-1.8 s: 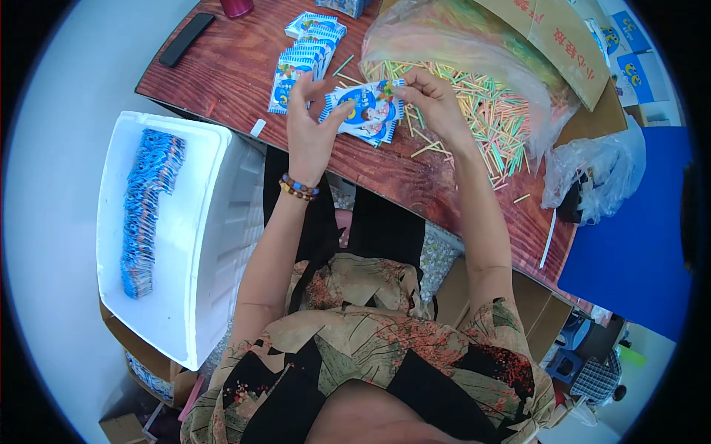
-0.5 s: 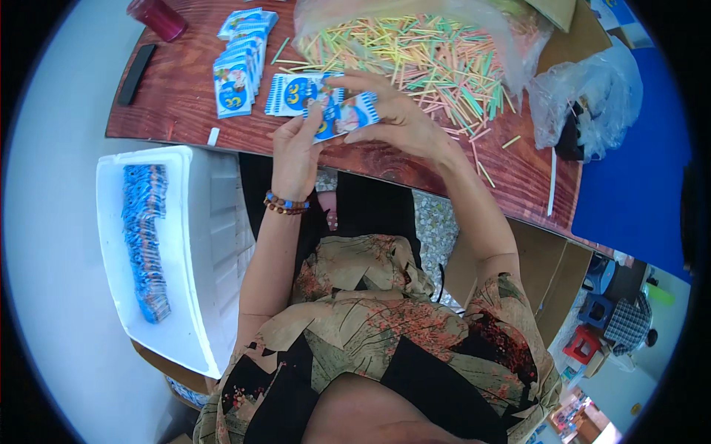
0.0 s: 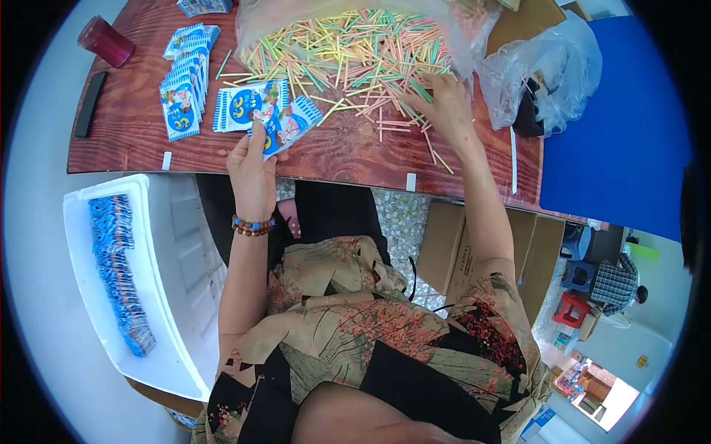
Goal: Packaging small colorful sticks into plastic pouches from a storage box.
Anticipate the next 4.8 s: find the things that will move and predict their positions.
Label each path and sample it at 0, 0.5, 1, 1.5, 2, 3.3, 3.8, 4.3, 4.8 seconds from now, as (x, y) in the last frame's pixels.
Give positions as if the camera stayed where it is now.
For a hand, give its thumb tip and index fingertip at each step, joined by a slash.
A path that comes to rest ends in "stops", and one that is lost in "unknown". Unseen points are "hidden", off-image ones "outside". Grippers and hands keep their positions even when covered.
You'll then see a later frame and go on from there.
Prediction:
blue and white plastic pouch: (287, 125) (286, 127) (283, 128) (286, 126) (281, 127) (299, 106) (302, 104) (290, 97) (270, 83)
handful of colorful sticks: hidden hidden hidden (412, 47) (397, 41) (359, 56) (350, 70) hidden hidden
left hand: (254, 125)/(272, 127) (254, 128)/(271, 126) (253, 127)/(269, 125) (254, 125)/(269, 123) (251, 128)/(265, 124) (264, 105)/(280, 101) (271, 102)/(290, 94) (266, 92)/(286, 83) (243, 95)/(265, 75)
right hand: (406, 97)/(421, 78) (396, 97)/(406, 84) (401, 80)/(405, 61) (401, 68)/(402, 55) (391, 40)/(385, 40) (361, 45)/(347, 42) (338, 64)/(325, 56) (305, 69)/(295, 37) (299, 57)/(295, 30)

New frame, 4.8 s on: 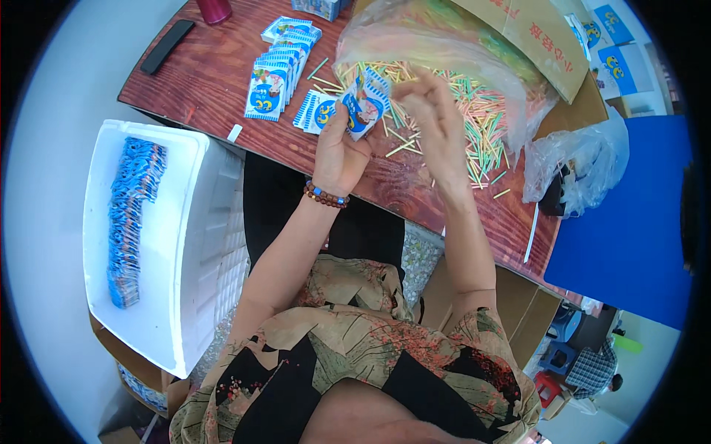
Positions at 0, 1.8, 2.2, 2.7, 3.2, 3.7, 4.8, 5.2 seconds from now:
blue and white plastic pouch: (364, 103) (263, 99) stops
blue and white plastic pouch: (325, 114) (337, 110) (341, 118) (344, 133) (343, 135) (358, 140) (346, 146) (349, 144)
left hand: (339, 103)/(361, 94) (324, 120)/(301, 117) (330, 107)/(324, 101) (333, 122)/(336, 115) (324, 122)/(335, 123) (334, 124)/(349, 127) (322, 132)/(335, 131) (327, 132)/(336, 129)
right hand: (412, 95)/(409, 69) (354, 102)/(356, 100) (355, 106)/(351, 105) (365, 126)/(364, 128) (391, 136)/(393, 124) (369, 160)/(364, 144) (483, 100)/(483, 90) (487, 103)/(487, 92)

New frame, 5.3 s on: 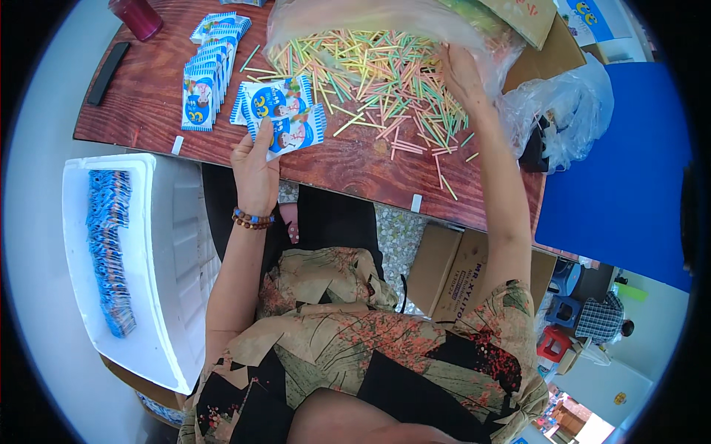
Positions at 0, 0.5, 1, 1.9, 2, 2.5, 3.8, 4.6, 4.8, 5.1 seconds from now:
blue and white plastic pouch: (291, 131) (286, 117) (298, 110) (319, 103) (323, 99) (333, 86) (203, 101) hidden hidden hidden
stack of filled blue pouches: (208, 81) (208, 81) (208, 81) (208, 81) (208, 81) (208, 81) (208, 81) (208, 81) (218, 58) (213, 69)
handful of colorful sticks: (447, 53) (390, 71) (387, 76) (368, 71) (371, 68) (376, 64) hidden hidden hidden hidden
left hand: (266, 123)/(277, 116) (257, 117)/(270, 115) (270, 113)/(284, 113) (291, 94)/(309, 88) (294, 91)/(311, 85) (306, 82)/(324, 76) (214, 109)/(168, 105) (236, 88)/(180, 73) (235, 88)/(180, 73) (234, 89)/(175, 76)
right hand: (439, 54)/(438, 48) (393, 62)/(381, 63) (385, 67)/(373, 64) (353, 73)/(333, 63) (361, 69)/(338, 58) (368, 53)/(341, 39) (212, 74)/(222, 85) (271, 50)/(276, 34) (222, 16)/(230, 12) (215, 42)/(222, 37)

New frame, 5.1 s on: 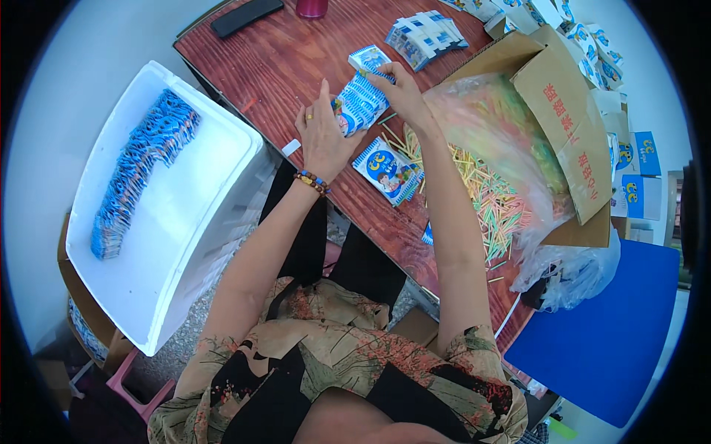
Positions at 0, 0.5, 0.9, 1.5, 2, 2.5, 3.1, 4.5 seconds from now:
stack of filled blue pouches: (360, 103) (327, 125) (326, 125) (328, 127) (330, 124) (159, 128) (157, 161) (155, 168)
left hand: (363, 131)/(326, 83) (352, 148)/(298, 99) (347, 148)/(293, 100) (339, 147)/(295, 111) (330, 149)/(318, 123) (176, 156)/(151, 137) (169, 184)/(151, 175) (163, 192)/(156, 196)
right hand: (370, 78)/(374, 75) (351, 103)/(345, 103) (340, 122)/(343, 109) (330, 126)/(340, 110) (335, 124)/(346, 108) (157, 135)/(168, 109) (155, 174)/(162, 152) (184, 162)/(177, 151)

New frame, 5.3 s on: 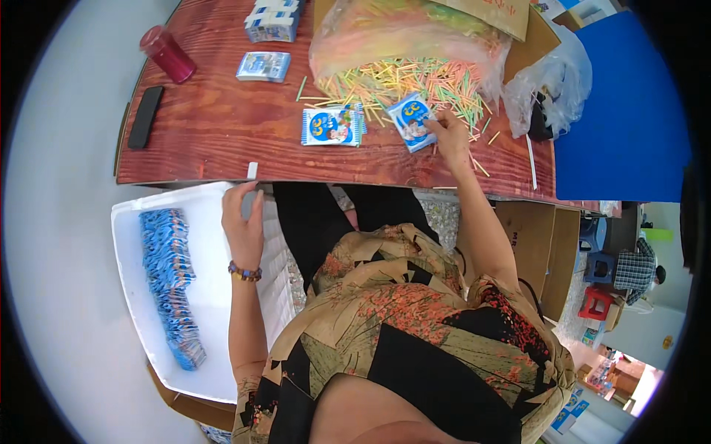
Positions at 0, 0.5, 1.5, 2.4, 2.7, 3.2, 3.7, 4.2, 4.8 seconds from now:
blue and white plastic pouch: (414, 122) (349, 120) (336, 128) (351, 125) (350, 128) (349, 136) (352, 145) stops
left hand: (257, 195)/(252, 182) (301, 143)/(294, 138) (318, 126)/(320, 122) (315, 132)/(327, 137) (322, 128)/(333, 136) (320, 137)/(331, 144) (325, 142)/(334, 148) stops
right hand: (425, 125)/(432, 126) (364, 110)/(364, 107) (350, 120)/(349, 121) (380, 132)/(370, 125) (413, 26)/(406, 16) (392, 60)/(389, 54) (371, 69)/(379, 50) (383, 49)/(388, 45) (378, 59)/(378, 58)

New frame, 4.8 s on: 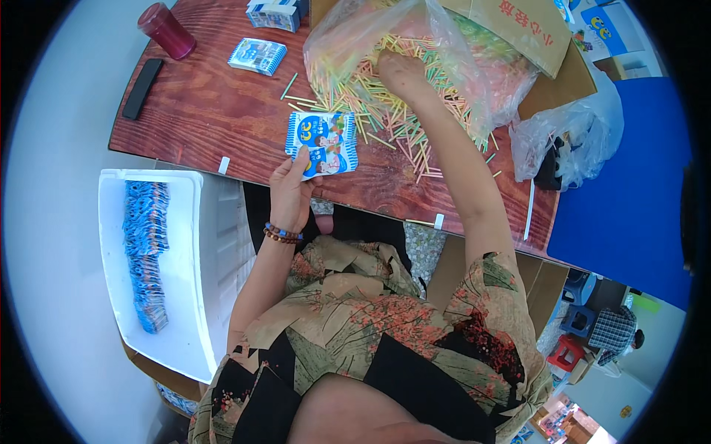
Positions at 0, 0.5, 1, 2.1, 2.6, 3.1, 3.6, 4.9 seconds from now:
blue and white plastic pouch: (328, 159) (326, 161) (329, 151) (344, 129) (340, 124) (343, 121) (306, 108) (245, 75)
handful of colorful sticks: (391, 50) (401, 51) (399, 100) (407, 99) (392, 109) (368, 113) hidden hidden
left hand: (302, 151)/(310, 155) (301, 152)/(308, 156) (303, 144)/(312, 148) (314, 127)/(324, 133) (316, 122)/(329, 129) (315, 118)/(330, 118) (284, 116)/(301, 103) (305, 125)/(287, 121)
right hand: (385, 65)/(386, 63) (397, 56)/(396, 58) (393, 103)/(387, 101) (425, 83)/(415, 83) (408, 96)/(403, 90) (378, 93)/(359, 87) (328, 111)/(338, 69) (335, 115)/(344, 105)

